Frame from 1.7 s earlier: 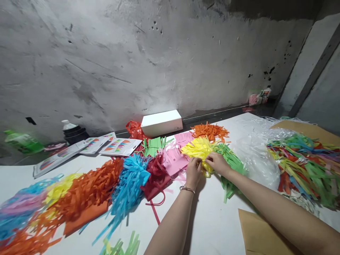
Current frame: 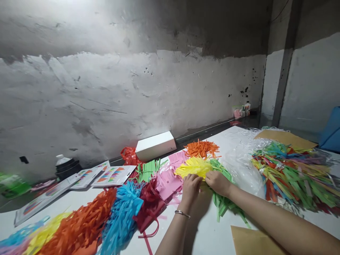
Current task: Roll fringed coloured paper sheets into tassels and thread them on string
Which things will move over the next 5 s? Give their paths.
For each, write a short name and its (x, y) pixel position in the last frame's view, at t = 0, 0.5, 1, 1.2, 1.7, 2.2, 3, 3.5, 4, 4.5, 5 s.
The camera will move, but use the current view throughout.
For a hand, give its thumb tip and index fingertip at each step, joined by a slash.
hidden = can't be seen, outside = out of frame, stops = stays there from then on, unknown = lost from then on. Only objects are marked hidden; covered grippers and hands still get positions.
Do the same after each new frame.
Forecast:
yellow fringed paper sheet: (198, 168) (216, 167) (253, 196) outside outside outside outside outside hidden outside outside
left hand: (201, 180)/(202, 180) (176, 154)/(174, 153) (221, 201)/(210, 179) outside unknown
right hand: (205, 182)/(207, 180) (227, 176)/(230, 175) (278, 208)/(269, 211) outside unknown

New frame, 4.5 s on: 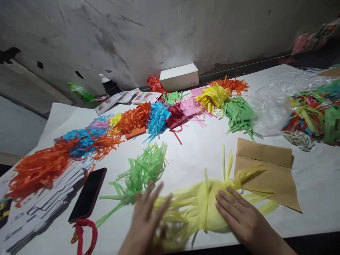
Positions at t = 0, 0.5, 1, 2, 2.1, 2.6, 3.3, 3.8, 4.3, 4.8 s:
yellow fringed paper sheet: (207, 205) (206, 204) (210, 203) (210, 207) (210, 206) (210, 203) (212, 218) (214, 205) (217, 207) (208, 210)
left hand: (158, 213)/(172, 197) (167, 213)/(178, 204) (203, 224)/(210, 218) (199, 210)/(205, 212) (199, 201)/(204, 206) (198, 196)/(201, 202) (196, 224)/(206, 219) (196, 217)/(204, 217) (198, 221)/(207, 220) (204, 222)/(209, 217)
right hand: (229, 214)/(215, 205) (230, 215)/(216, 208) (250, 200)/(234, 185) (225, 210)/(220, 206) (222, 203)/(219, 195) (221, 212)/(213, 206) (237, 228)/(218, 213) (274, 192)/(262, 172) (262, 183)/(245, 169) (223, 217)/(212, 212)

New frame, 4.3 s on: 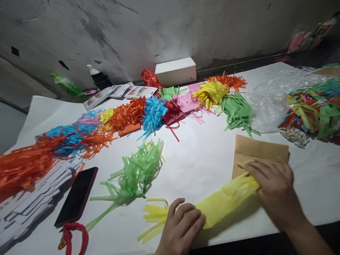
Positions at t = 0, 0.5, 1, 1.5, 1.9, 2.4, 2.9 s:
yellow fringed paper sheet: (217, 205) (208, 209) (208, 206) (206, 207) (209, 210) (210, 206) (208, 207)
left hand: (198, 222)/(206, 219) (203, 222)/(208, 216) (191, 205)/(193, 214) (199, 209)/(202, 207) (198, 212)/(203, 214) (191, 207)/(194, 215) (197, 208)/(202, 208)
right hand: (261, 180)/(244, 166) (223, 216)/(211, 211) (220, 193)/(223, 205) (213, 206)/(208, 211) (230, 212)/(217, 208) (228, 196)/(228, 204) (217, 205)/(213, 214)

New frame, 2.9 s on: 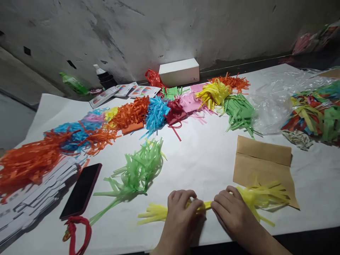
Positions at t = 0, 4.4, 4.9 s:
left hand: (197, 206)/(202, 206) (266, 125)/(264, 122) (275, 104)/(270, 107)

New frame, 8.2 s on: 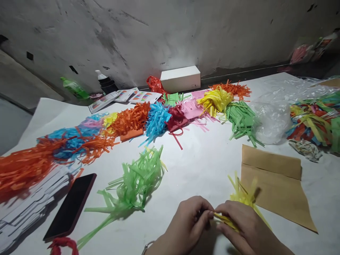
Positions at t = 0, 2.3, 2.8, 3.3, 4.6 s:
yellow fringed paper sheet: (221, 217) (158, 159) (170, 158) stops
left hand: (210, 212)/(213, 221) (146, 169)/(145, 174) (186, 126)/(185, 126) (177, 123)/(175, 124) (192, 116)/(191, 115)

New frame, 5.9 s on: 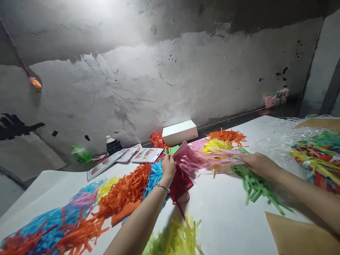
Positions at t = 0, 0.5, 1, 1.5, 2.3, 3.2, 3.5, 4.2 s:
pink fringed paper sheet: (218, 158) (258, 248) outside outside outside outside outside outside
left hand: (178, 153)/(176, 152) outside outside outside unknown
right hand: (242, 162)/(243, 162) outside outside outside unknown

